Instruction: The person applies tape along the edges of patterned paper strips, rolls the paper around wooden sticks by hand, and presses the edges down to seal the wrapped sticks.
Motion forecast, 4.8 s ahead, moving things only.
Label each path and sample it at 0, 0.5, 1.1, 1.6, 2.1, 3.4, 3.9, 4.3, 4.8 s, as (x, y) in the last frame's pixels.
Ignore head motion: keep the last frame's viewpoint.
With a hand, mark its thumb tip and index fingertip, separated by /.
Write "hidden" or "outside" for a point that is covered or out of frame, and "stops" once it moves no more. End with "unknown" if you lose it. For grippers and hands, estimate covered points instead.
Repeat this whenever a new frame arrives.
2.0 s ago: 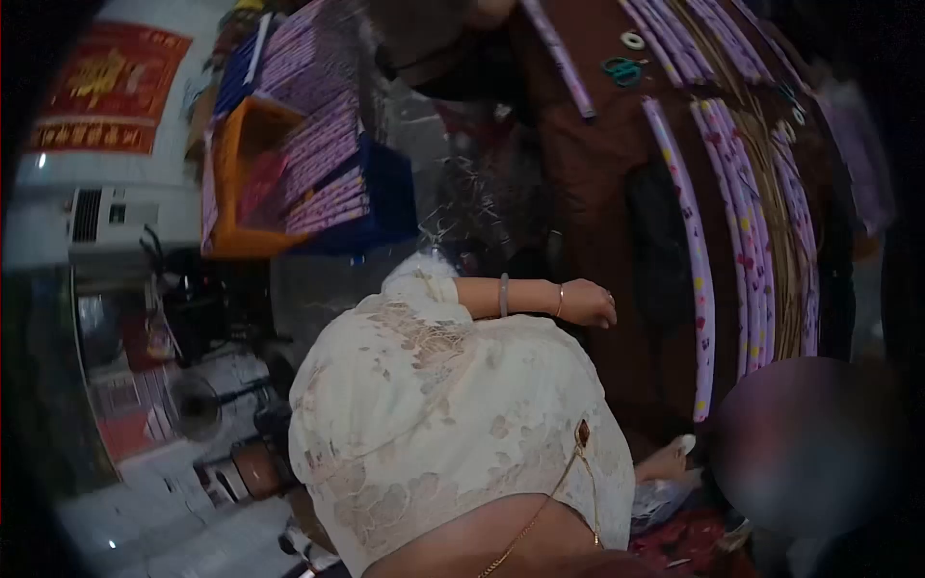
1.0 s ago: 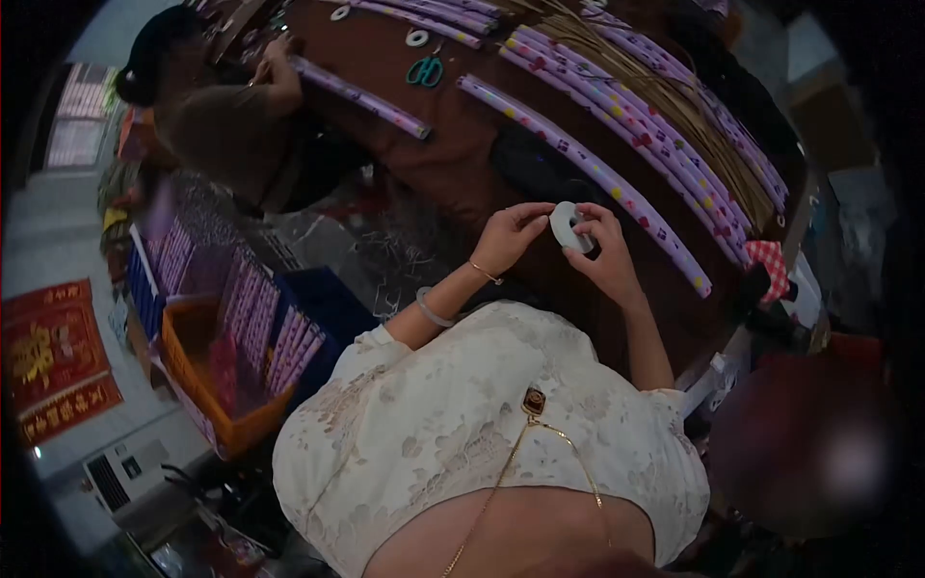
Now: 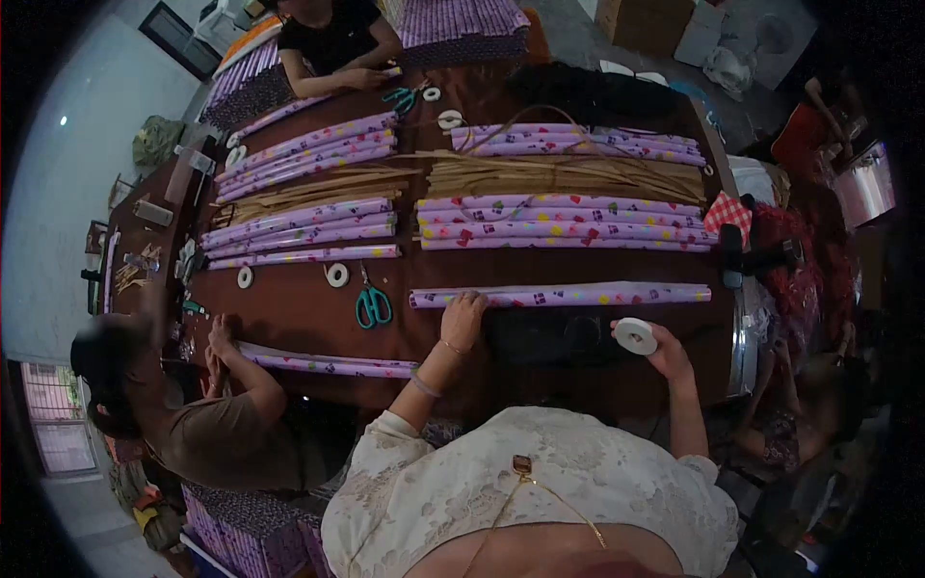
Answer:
white tape roll: (634, 337) (646, 328) (588, 283) (612, 282) (573, 285) (554, 285) (545, 270) (547, 284) (544, 281)
purple patterned paper roll: (564, 295) (565, 296) (571, 296) (569, 296) (561, 294) (557, 292) (547, 295) (542, 293) (538, 290)
left hand: (480, 308)/(482, 300) (480, 301)/(482, 291) (479, 303)/(480, 293) (475, 302)/(483, 292) (518, 297)/(518, 291) (498, 298)/(495, 299) (465, 291)/(462, 290) (438, 293)/(436, 292) (426, 289)/(423, 290)
right hand: (656, 327)/(624, 323) (664, 328)/(638, 315) (599, 283)/(592, 287) (618, 278)/(615, 286) (585, 285)/(580, 288) (565, 305)/(560, 287) (545, 285)/(552, 267) (545, 279)/(550, 284) (536, 284)/(549, 285)

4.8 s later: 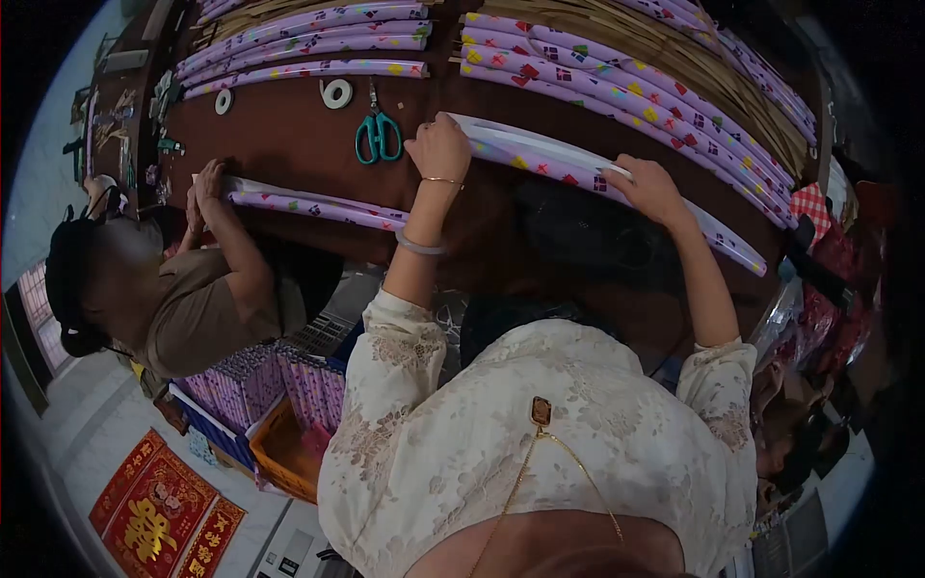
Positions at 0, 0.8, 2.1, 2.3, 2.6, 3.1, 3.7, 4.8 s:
white tape roll: (617, 172) (602, 168) (602, 161) (601, 161) (601, 161) (602, 163) (659, 190) (694, 209)
purple patterned paper roll: (603, 175) (598, 173) (597, 172) (597, 172) (597, 172) (599, 171) (618, 180) (620, 187)
left hand: (455, 128)/(450, 128) (440, 114)/(435, 118) stops
right hand: (607, 172)/(620, 177) (591, 163)/(612, 172) (591, 156)/(614, 170) (591, 155)/(614, 170) (590, 154)/(614, 170) (592, 157)/(616, 170) (652, 186)/(662, 192) (682, 207)/(700, 212)

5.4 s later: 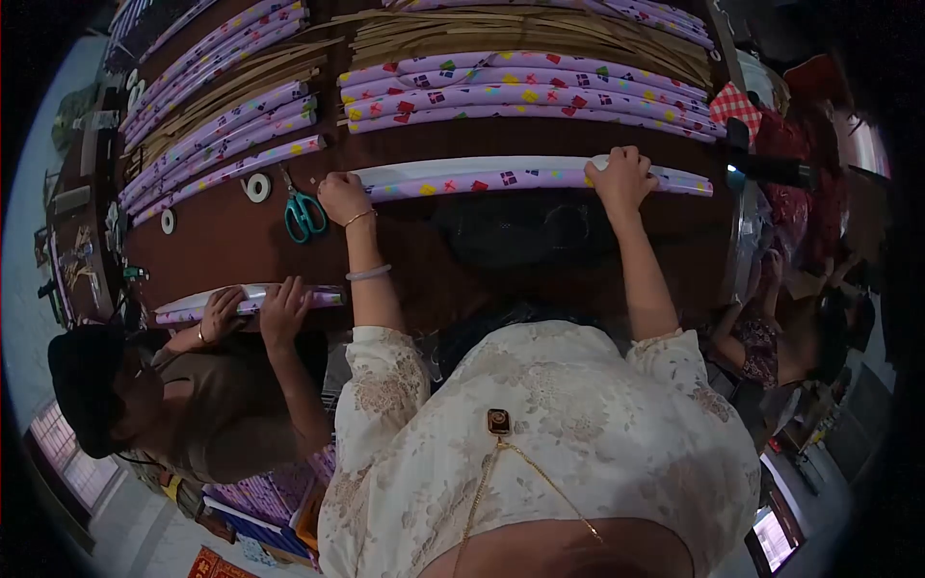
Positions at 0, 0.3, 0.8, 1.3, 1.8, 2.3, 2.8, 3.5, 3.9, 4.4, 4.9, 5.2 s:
white tape roll: (603, 163) (600, 162) hidden hidden hidden hidden hidden (564, 161) (602, 173) stops
purple patterned paper roll: (526, 173) (527, 174) (522, 174) (517, 172) (509, 173) (510, 171) (527, 176) (556, 171) (580, 173) (575, 169) (575, 174) (576, 176)
left hand: (348, 174)/(343, 178) (349, 175)/(344, 178) (347, 174)/(344, 178) (347, 172)/(342, 178) (351, 173)/(336, 178) (352, 174)/(333, 179) (391, 158)/(380, 162) (558, 159)/(551, 153) (551, 158)/(540, 150) stops
right hand: (591, 169)/(612, 159) (591, 169)/(611, 157) (587, 166)/(606, 153) (593, 153)/(600, 145) (586, 162)/(602, 147) (586, 162)/(602, 149) (592, 158)/(600, 147) (599, 157)/(610, 151) (639, 162)/(655, 160) (724, 154)/(751, 160) (733, 168)/(757, 174) (704, 210)/(715, 196)

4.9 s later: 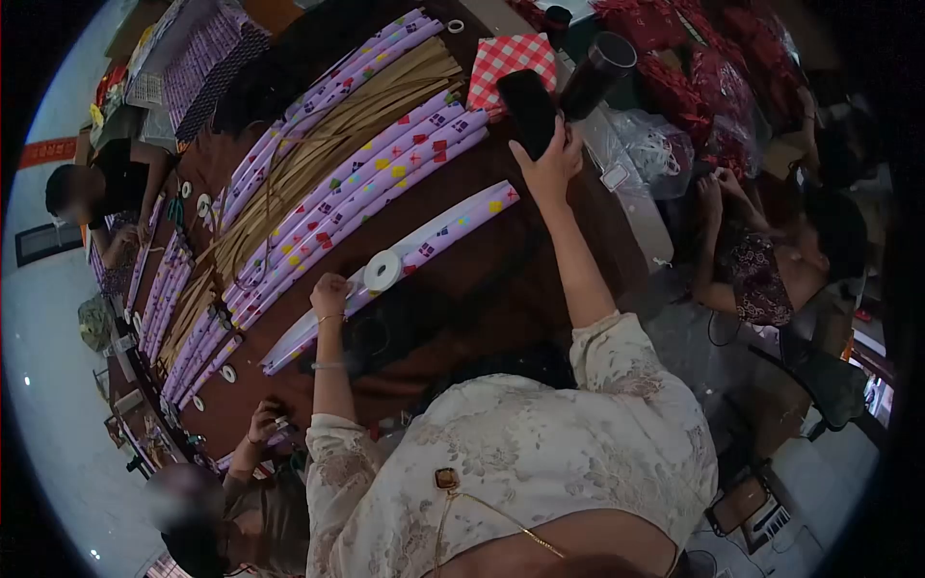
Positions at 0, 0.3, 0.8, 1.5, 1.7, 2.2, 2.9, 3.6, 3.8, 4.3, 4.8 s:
white tape roll: (383, 270) (383, 270) (383, 270) (383, 269) (383, 267) (437, 231) (514, 182) (510, 175) stops
purple patterned paper roll: (380, 276) (381, 277) (377, 279) (367, 285) (364, 288) (363, 287) (373, 279) (378, 277) (379, 276) stops
left hand: (350, 285)/(341, 283) (349, 284)/(340, 282) (351, 282)/(341, 280) (353, 280)/(343, 278) (353, 282)/(344, 280) (353, 282)/(344, 281) (345, 283)/(339, 277) (359, 267)/(383, 251) (366, 264)/(392, 253) (369, 271)/(402, 266) unknown
right hand: (515, 148)/(557, 122) (493, 233)/(494, 209) (452, 244)/(446, 225) (391, 292)/(376, 269) (390, 288)/(378, 267) (421, 253)/(433, 233) (490, 194)/(514, 187) (486, 191)/(513, 165) stops

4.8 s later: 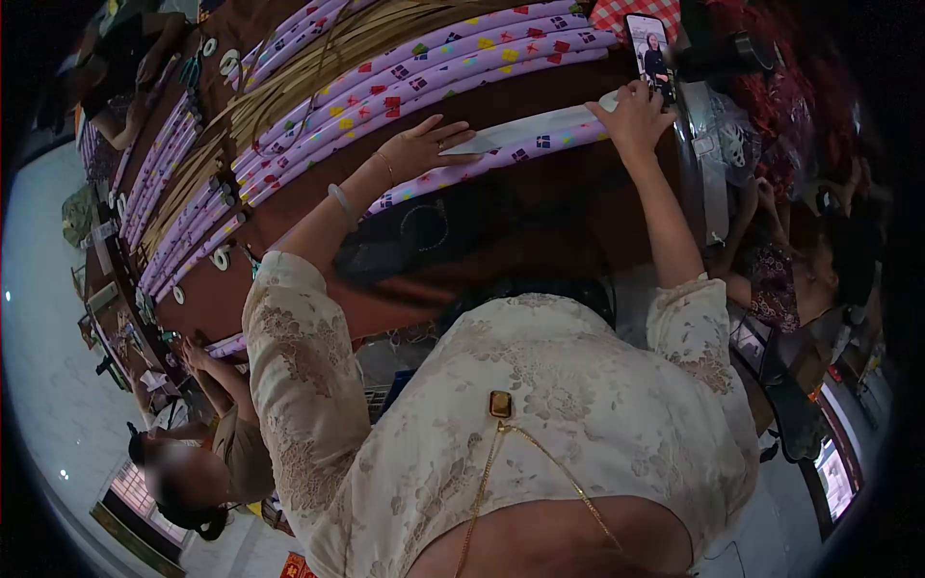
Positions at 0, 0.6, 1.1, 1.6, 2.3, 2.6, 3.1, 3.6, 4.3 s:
white tape roll: (611, 101) (607, 102) (607, 101) (606, 101) (604, 101) (604, 100) (608, 102) (629, 103) (637, 99)
right hand: (596, 106)/(624, 96) (594, 103)/(621, 95) (592, 104)/(619, 95) (596, 104)/(622, 93) (597, 103)/(623, 94) (596, 105)/(622, 94) (603, 105)/(624, 95) (617, 116)/(641, 107) (637, 114)/(651, 104)

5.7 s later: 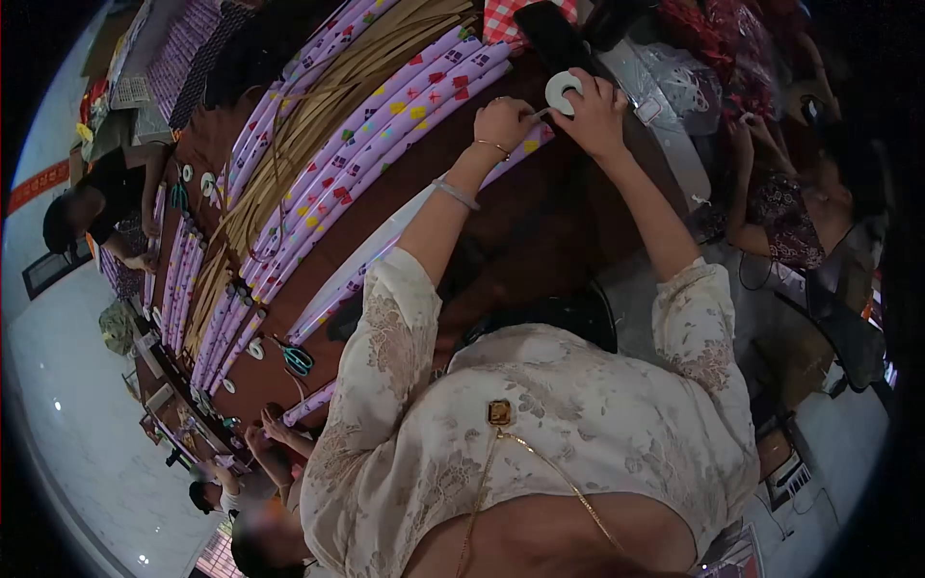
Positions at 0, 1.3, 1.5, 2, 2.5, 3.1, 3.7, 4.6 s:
white tape roll: (565, 92) (566, 111) (566, 112) (595, 109) (635, 127) stops
left hand: (534, 119)/(527, 114) (529, 114)/(528, 114) (532, 118)/(521, 114) (526, 122)/(529, 115) (519, 134)/(506, 116) (472, 168)/(455, 160) (471, 168)/(453, 161) (453, 164)/(445, 158)
right hand: (559, 111)/(572, 98) (552, 123)/(566, 110) (553, 125)/(566, 112) (580, 120)/(600, 116) (622, 131)/(644, 126) (519, 135)/(524, 130) (528, 126)/(533, 119) (557, 143)/(563, 141)

